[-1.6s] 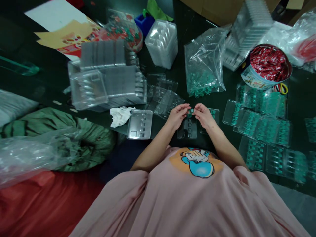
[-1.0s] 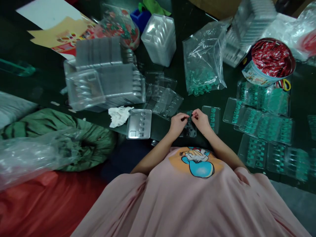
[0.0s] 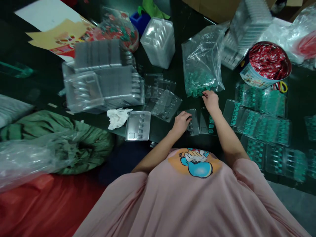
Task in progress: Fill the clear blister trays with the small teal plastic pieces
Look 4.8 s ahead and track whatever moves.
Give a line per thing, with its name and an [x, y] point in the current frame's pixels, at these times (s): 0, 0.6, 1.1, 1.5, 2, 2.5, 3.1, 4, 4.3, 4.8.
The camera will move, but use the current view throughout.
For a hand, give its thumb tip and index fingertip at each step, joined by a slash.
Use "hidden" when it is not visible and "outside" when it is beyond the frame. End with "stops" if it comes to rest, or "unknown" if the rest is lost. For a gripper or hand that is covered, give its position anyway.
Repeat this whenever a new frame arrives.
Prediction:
small teal plastic piece: hidden [203, 98] [193, 110] [193, 111] [192, 117] [191, 119] [192, 119] [189, 123] stops
left hand: [190, 119]/[193, 117] [186, 119]/[193, 115] [193, 112]/[190, 109] [191, 113]/[190, 112] [191, 116]/[192, 117] [188, 116]/[190, 119] [189, 120]/[189, 122] [188, 123]/[187, 124] stops
right hand: [204, 97]/[202, 94] [203, 99]/[203, 99] [194, 111]/[193, 111] [194, 114]/[195, 111] [193, 118]/[195, 116] [192, 120]/[196, 117] [193, 122]/[198, 118] [191, 125]/[189, 125] [194, 129]/[194, 131] [190, 128]/[190, 125]

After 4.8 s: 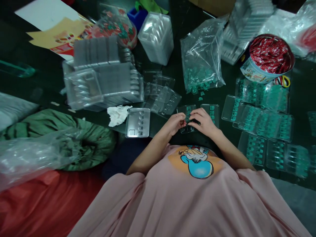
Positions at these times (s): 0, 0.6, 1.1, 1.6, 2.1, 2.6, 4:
left hand: [186, 119]/[185, 119] [190, 119]/[187, 117] [188, 120]/[186, 115] [189, 121]/[187, 117] [189, 116]/[189, 113] [187, 117]/[190, 117] [192, 110]/[192, 107]
right hand: [189, 124]/[189, 121] [192, 118]/[193, 116] [192, 118]/[198, 117] [195, 116]/[200, 115] [193, 115]/[195, 115] [194, 116]/[191, 117] [194, 110]/[192, 107]

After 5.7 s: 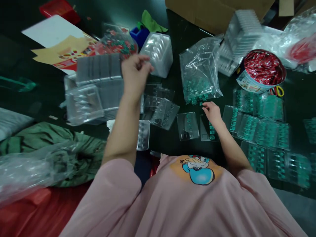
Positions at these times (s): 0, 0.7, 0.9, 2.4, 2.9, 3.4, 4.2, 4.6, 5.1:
small teal plastic piece: hidden hidden hidden hidden [194, 107] [193, 128] [199, 130] [195, 134] [188, 130]
left hand: [154, 66]/[150, 60] [192, 120]/[190, 119] [192, 125]/[190, 120] [192, 126]/[193, 125] [185, 116]/[185, 113] [194, 127]/[188, 124] [191, 108]/[188, 102] [195, 134]/[193, 130] [187, 131]/[185, 128]
right hand: [204, 108]/[202, 106] [192, 122]/[188, 121] [192, 124]/[190, 121] [198, 103]/[195, 104] [193, 107]/[194, 108] [194, 130]/[194, 131] [199, 133]/[198, 133] [196, 135]/[196, 136] [206, 124]/[203, 123]

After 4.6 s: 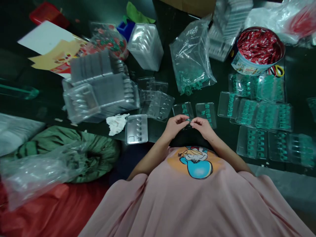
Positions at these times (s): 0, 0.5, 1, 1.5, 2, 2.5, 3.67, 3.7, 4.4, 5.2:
clear blister tray with teal pieces: [184, 115] [184, 115] [184, 115] [184, 115] [184, 115] [184, 115] [186, 116] [187, 116] [205, 127] [210, 125]
clear blister tray with teal pieces: [206, 115] [206, 116] [205, 116] [205, 116] [205, 116] [205, 116] [205, 116] [205, 117] [221, 133] [227, 130]
small teal plastic piece: [190, 122] [182, 119] [181, 116] [182, 116] hidden hidden hidden hidden hidden hidden
left hand: [189, 122]/[188, 119] [181, 119]/[180, 117] [181, 116]/[179, 113] [181, 116]/[180, 114] [183, 120]/[182, 116] [190, 127]/[193, 125] [191, 132]/[194, 128] [191, 133]/[194, 128] [204, 144]/[207, 144] [203, 135]/[206, 126]
right hand: [191, 123]/[192, 124] [201, 113]/[199, 112] [182, 121]/[178, 112] [188, 112]/[186, 116] [196, 106]/[195, 107] [206, 107]/[206, 108] [204, 131]/[204, 125] [204, 133]/[205, 127] [218, 147]/[217, 142] [224, 145]/[223, 140]

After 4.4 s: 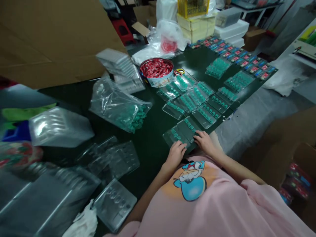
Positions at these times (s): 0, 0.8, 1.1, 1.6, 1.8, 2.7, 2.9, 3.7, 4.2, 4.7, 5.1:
clear blister tray with teal pieces: [175, 137] [177, 132] [181, 130] [184, 133] [182, 132] [182, 132] [182, 132] [182, 132] [182, 132] [182, 132] [181, 128]
clear blister tray with teal pieces: [188, 130] [190, 124] [194, 122] [197, 123] [197, 123] [197, 123] [197, 123] [197, 123] [197, 123] hidden hidden
clear blister tray with teal pieces: [173, 109] [173, 109] [173, 109] [173, 109] [173, 109] [173, 109] [173, 109] [170, 112] [168, 94] stops
empty clear blister tray: [123, 159] [123, 159] [123, 159] [123, 159] [123, 159] [154, 151] [159, 144] [160, 136] stops
empty clear blister tray: hidden hidden hidden hidden hidden [116, 173] [120, 164] [135, 156] stops
left hand: [185, 148]/[187, 146] [179, 144]/[175, 136] [183, 141]/[181, 134] [164, 159]/[159, 150] [154, 170]/[147, 162] [131, 159]/[126, 155] [131, 158]/[127, 158] [150, 145]/[149, 145] [156, 146]/[156, 145] [176, 143]/[176, 141] [173, 143]/[173, 141]
right hand: [196, 140]/[193, 137] [197, 134]/[194, 132] [200, 131]/[196, 128] [177, 130]/[173, 129] [153, 128]/[149, 125] [164, 150]/[164, 147] [168, 141]/[167, 139] [175, 111]/[172, 108] [169, 89]/[168, 88] [180, 121]/[181, 123] [179, 113]/[179, 116]

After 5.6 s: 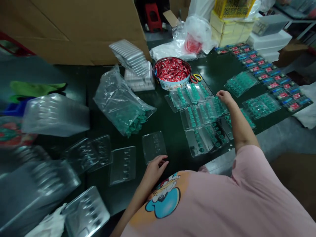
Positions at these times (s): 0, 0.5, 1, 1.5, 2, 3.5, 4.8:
empty clear blister tray: [123, 165] [123, 165] [112, 174] [134, 166] stops
empty clear blister tray: [98, 153] [98, 153] [98, 153] [98, 153] [124, 160] [138, 166] [138, 166]
empty clear blister tray: [80, 157] [80, 157] [80, 157] [80, 157] [80, 157] [103, 161] [102, 163]
left hand: [167, 162]/[168, 158] [164, 163]/[167, 158] [136, 160]/[133, 154] [128, 158]/[121, 153] [145, 170]/[143, 164] [127, 165]/[122, 160] [125, 141]/[127, 136]
right hand: [216, 92]/[217, 96] [175, 140]/[171, 139] [147, 127]/[143, 125] [152, 129]/[150, 127] [154, 140]/[151, 138] [145, 122]/[139, 119] [144, 130]/[140, 129]

